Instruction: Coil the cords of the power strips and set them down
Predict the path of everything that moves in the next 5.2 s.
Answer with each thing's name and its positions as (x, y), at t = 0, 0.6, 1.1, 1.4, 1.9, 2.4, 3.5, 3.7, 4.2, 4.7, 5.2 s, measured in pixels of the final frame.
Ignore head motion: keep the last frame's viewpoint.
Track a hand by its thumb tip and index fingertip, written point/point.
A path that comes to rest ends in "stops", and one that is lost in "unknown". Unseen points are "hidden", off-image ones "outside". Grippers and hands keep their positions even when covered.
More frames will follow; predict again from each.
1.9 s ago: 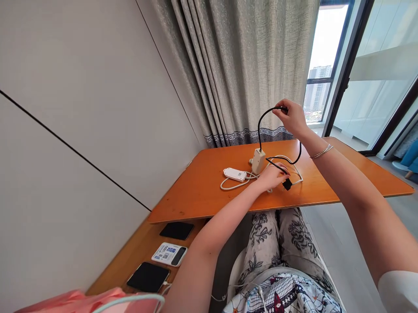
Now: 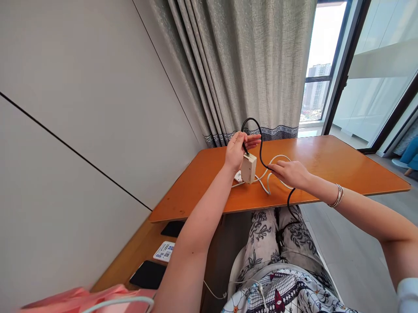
cream power strip with black cord: (249, 168) (266, 189) (260, 195) (257, 191) (255, 189) (261, 193) (261, 206) (268, 209) (270, 207) (262, 190) (267, 191)
left hand: (243, 126)/(244, 141) (267, 142)/(267, 157) (265, 149)/(259, 162) (234, 143)/(236, 154) (230, 141)/(235, 152) (268, 156)/(275, 151) (266, 153)/(263, 171) (263, 149)/(263, 171) (267, 149)/(266, 167) (240, 139)/(244, 157) (261, 152)/(262, 164)
right hand: (273, 171)/(268, 167) (264, 152)/(264, 139) (269, 153)/(270, 162) (281, 169)/(284, 174) (282, 179)/(274, 171) (273, 183)/(262, 176) (274, 160)/(264, 156) (274, 159)/(267, 164) (277, 155)/(279, 165) (274, 196)/(273, 177) (273, 182)/(267, 184)

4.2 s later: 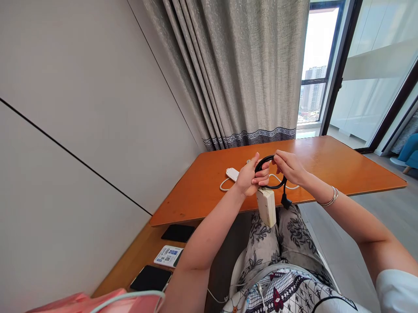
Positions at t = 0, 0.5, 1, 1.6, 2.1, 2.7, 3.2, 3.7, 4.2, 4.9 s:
cream power strip with black cord: (266, 206) (259, 190) (263, 190) (272, 209) (268, 199) (265, 198) (277, 165) (274, 165) (273, 163) (307, 141)
left hand: (262, 150)/(262, 167) (236, 141)/(241, 158) (256, 153)/(258, 165) (249, 151)/(253, 163) (257, 150)/(259, 158) (252, 152)/(248, 159) (266, 163)/(274, 168) (266, 166)/(271, 168) (266, 163)/(270, 166) (260, 172)/(262, 177)
right hand: (272, 155)/(275, 165) (272, 195)/(270, 178) (268, 181)/(263, 184) (269, 151)/(264, 156) (278, 166)/(265, 174) (276, 213)/(265, 192) (274, 162)/(278, 157) (273, 153)/(272, 159) (272, 161)/(274, 161) (306, 140)/(308, 141)

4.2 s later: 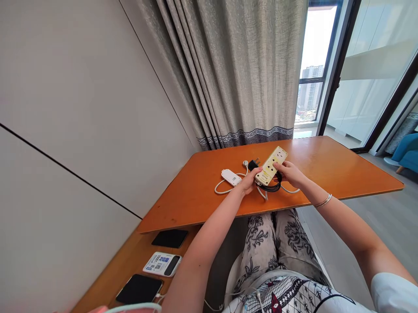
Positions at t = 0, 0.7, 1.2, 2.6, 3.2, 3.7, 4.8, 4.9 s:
cream power strip with black cord: (272, 166) (306, 142) (303, 143) (301, 143) (301, 143) (298, 143) (294, 144) (294, 144)
left hand: (263, 166)/(268, 169) (257, 175)/(259, 180) (256, 175)/(257, 180) (260, 177)/(257, 183) stops
right hand: (270, 164)/(272, 164) (304, 141)/(306, 142) (301, 142)/(305, 147) (290, 150)/(291, 147) (304, 146)/(306, 143) (297, 145)/(302, 140) (287, 151)/(298, 142) (287, 151)/(298, 142)

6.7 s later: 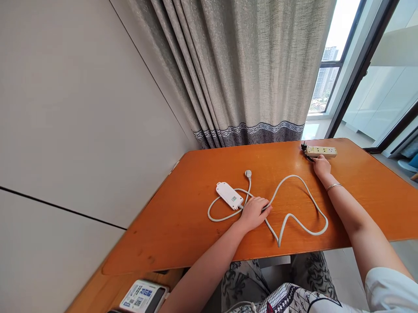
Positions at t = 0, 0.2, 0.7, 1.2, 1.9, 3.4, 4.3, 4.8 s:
cream power strip with black cord: (321, 153) (321, 152) (321, 152) (322, 154) (322, 156) (329, 163) stops
white power strip with white cord: (229, 196) (229, 196) (229, 196) (229, 196) (229, 196) hidden (251, 230) (251, 216)
left hand: (271, 206)/(266, 212) (271, 206)/(266, 212) (271, 206)/(266, 212) (271, 207)/(266, 212) (271, 204)/(267, 211) (265, 177)/(268, 178) (231, 169)/(229, 199) (201, 165)/(228, 188)

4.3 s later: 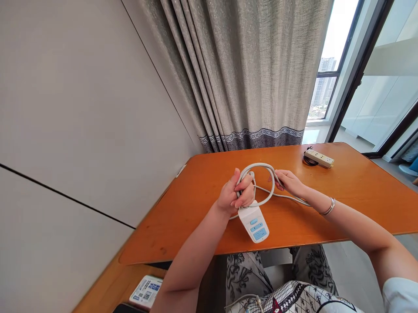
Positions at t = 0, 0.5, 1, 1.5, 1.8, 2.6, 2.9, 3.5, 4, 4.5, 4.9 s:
white power strip with white cord: (253, 223) (254, 210) (252, 201) (253, 227) (251, 229) (260, 215) (259, 214) (249, 195) (254, 202) (225, 189) (241, 215)
left hand: (237, 163)/(236, 188) (216, 157)/(236, 177) (247, 170)/(250, 190) (265, 170)/(264, 194) (264, 171)/(260, 193) (237, 159)/(239, 175) (234, 159)/(238, 177) (211, 150)/(228, 166) (263, 174)/(264, 181) (276, 183)/(270, 182) (275, 184)/(270, 202)
right hand: (274, 171)/(272, 184) (289, 185)/(279, 176) (275, 197)/(264, 195) (258, 190)/(259, 169) (262, 181)/(264, 178) (272, 180)/(261, 186) (268, 179)/(266, 183) (277, 187)/(267, 174) (271, 215)/(261, 205) (275, 212)/(272, 201) (278, 187)/(279, 183)

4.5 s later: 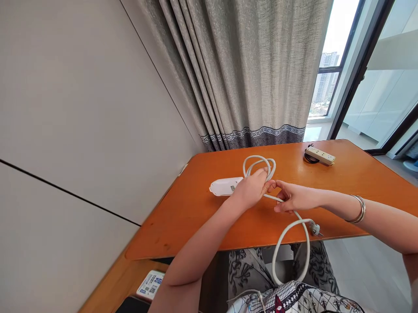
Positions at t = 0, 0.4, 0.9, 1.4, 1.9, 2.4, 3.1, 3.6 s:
white power strip with white cord: (226, 187) (242, 213) (239, 217) (246, 198) (256, 206) (257, 223) (264, 225) (262, 212)
left hand: (275, 181)/(269, 180) (274, 183)/(269, 199) (221, 162)/(216, 179) (209, 149)/(213, 164) (258, 167)/(257, 178) (268, 182)/(269, 192) (264, 174)/(258, 184) (267, 169)/(270, 175)
right hand: (274, 210)/(272, 198) (278, 185)/(278, 181) unknown

